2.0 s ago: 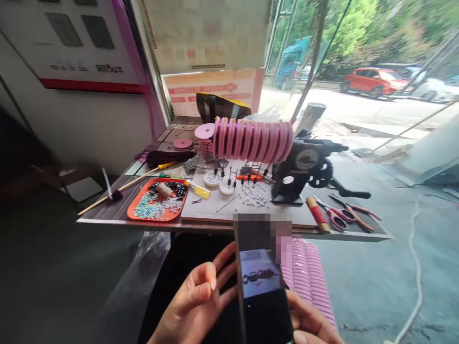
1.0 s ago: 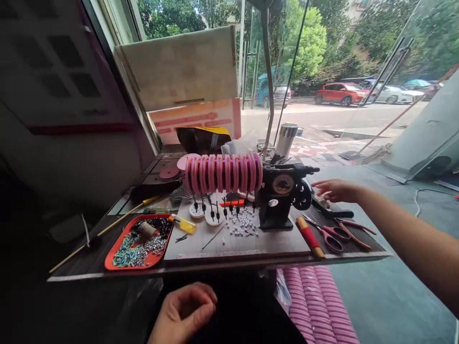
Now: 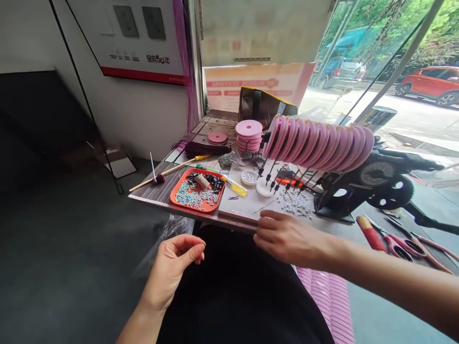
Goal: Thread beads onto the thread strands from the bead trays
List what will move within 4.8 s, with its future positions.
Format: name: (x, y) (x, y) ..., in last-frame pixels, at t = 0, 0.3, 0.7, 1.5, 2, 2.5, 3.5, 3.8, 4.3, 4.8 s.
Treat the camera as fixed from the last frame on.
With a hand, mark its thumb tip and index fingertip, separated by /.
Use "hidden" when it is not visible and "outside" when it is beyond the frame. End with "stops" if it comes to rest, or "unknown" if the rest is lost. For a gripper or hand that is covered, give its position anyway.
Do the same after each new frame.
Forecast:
thin pink thread strand: hidden (259, 250) (259, 253) (262, 258) (264, 259) (265, 259) (270, 261) stops
left hand: (209, 246)/(205, 246) (210, 257)/(207, 260) (215, 309)/(215, 315) (232, 292)/(229, 297) (233, 291)/(230, 298) (233, 287)/(231, 298) (226, 286)/(230, 300) stops
right hand: (258, 240)/(262, 246) (236, 287)/(243, 298) (226, 290)/(222, 299) (239, 291)/(236, 297) (239, 288)/(236, 296) (239, 288)/(236, 298) (236, 290)/(233, 303) stops

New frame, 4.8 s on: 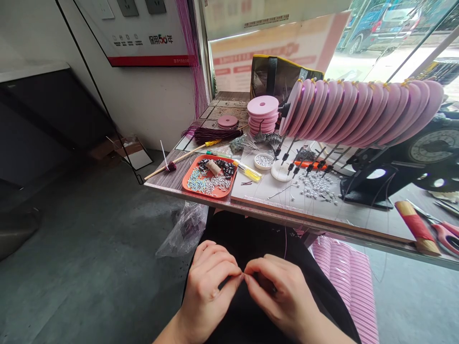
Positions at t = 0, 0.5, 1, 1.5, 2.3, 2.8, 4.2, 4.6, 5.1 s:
right hand: (250, 272)/(248, 283) (250, 271)/(248, 280) (250, 271)/(247, 280) (251, 271)/(248, 280) (247, 271)/(246, 282) (248, 272)/(247, 282) (252, 265)/(254, 276) (255, 271)/(257, 283) (256, 273)/(259, 286)

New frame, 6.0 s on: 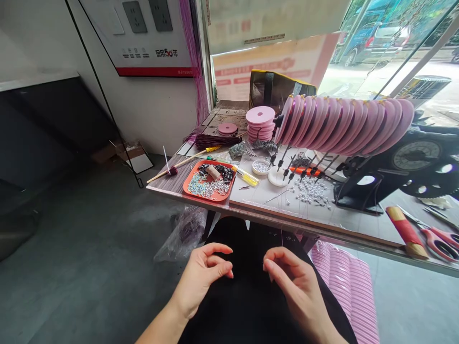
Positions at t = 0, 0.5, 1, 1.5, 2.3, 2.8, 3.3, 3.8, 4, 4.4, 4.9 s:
thin pink thread strand: (282, 239) (272, 242) (282, 241) (286, 247) (284, 247) (283, 247) (281, 248) (280, 250) (279, 249) (277, 249) hidden
left hand: (237, 264)/(232, 252) (253, 279)/(245, 249) (251, 272)/(249, 271) (249, 274)/(250, 277) (246, 276)/(248, 281) (244, 275)/(248, 281) (244, 274)/(249, 281) (242, 275)/(248, 285) (242, 274)/(248, 284) (243, 273)/(247, 282) (244, 268)/(246, 272)
right hand: (265, 260)/(266, 270) (244, 273)/(246, 282) (255, 264)/(253, 275) (253, 271)/(249, 280) (251, 273)/(248, 280) (251, 275)/(248, 283) (251, 274)/(249, 283) (250, 275)/(248, 286) (251, 275)/(249, 286) (250, 272)/(249, 283) (298, 206)/(293, 208)

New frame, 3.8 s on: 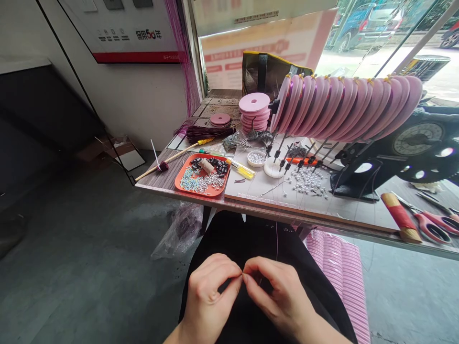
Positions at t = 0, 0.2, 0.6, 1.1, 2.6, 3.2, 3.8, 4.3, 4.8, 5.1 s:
thin pink thread strand: (277, 245) (276, 244) (274, 244) hidden (281, 232) (281, 233) hidden hidden hidden (291, 233)
left hand: (239, 273)/(246, 284) (239, 272)/(245, 283) (240, 271)/(244, 280) (240, 265)/(243, 270) (253, 262)/(256, 265) (252, 262)/(256, 265) (247, 253)/(250, 259) (249, 253)/(249, 258) (276, 269)/(273, 272) (253, 267)/(252, 271)
right hand: (248, 273)/(246, 284) (248, 273)/(246, 285) (247, 270)/(246, 281) (294, 199)/(289, 200) (258, 255)/(262, 270) (257, 254)/(262, 271) (280, 230)/(281, 244) (292, 213)/(285, 193) (266, 267)/(247, 223) (262, 270)/(251, 262)

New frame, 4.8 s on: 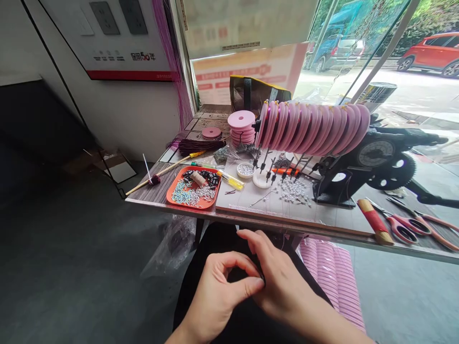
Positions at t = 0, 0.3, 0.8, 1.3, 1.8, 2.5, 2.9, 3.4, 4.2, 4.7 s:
left hand: (265, 281)/(263, 284) (245, 280)/(243, 285) (242, 280)/(240, 284) (240, 279)/(241, 285) (239, 278)/(241, 286) (235, 275)/(242, 285) (236, 276)/(241, 289) (236, 277)/(242, 290) (239, 275)/(243, 283) (236, 274)/(241, 286)
right hand: (259, 279)/(238, 236) (254, 283)/(243, 276) (250, 272)/(249, 285) (248, 275)/(245, 286) (247, 275)/(246, 286) (246, 279)/(245, 291) (243, 281)/(242, 291) (244, 279)/(243, 293) (250, 274)/(248, 284) (244, 273)/(244, 287)

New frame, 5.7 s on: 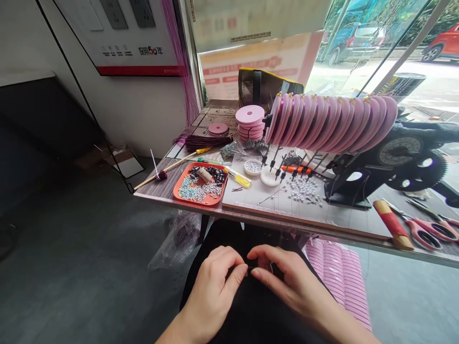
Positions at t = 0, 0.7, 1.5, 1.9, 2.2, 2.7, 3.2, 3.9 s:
small white bead: hidden hidden hidden (279, 253) (262, 255) (259, 256) (259, 256) (256, 259)
left hand: (247, 264)/(246, 282) (254, 253)/(254, 257) (252, 248)/(251, 246) (258, 255)/(257, 258) (259, 258)/(259, 261) (256, 259)/(256, 264) stops
right hand: (252, 267)/(249, 266) (260, 254)/(255, 256) (280, 194)/(278, 201) (277, 254)/(279, 263) (262, 254)/(259, 260) (259, 255)/(254, 261) (260, 254)/(255, 261) (256, 261)/(251, 268)

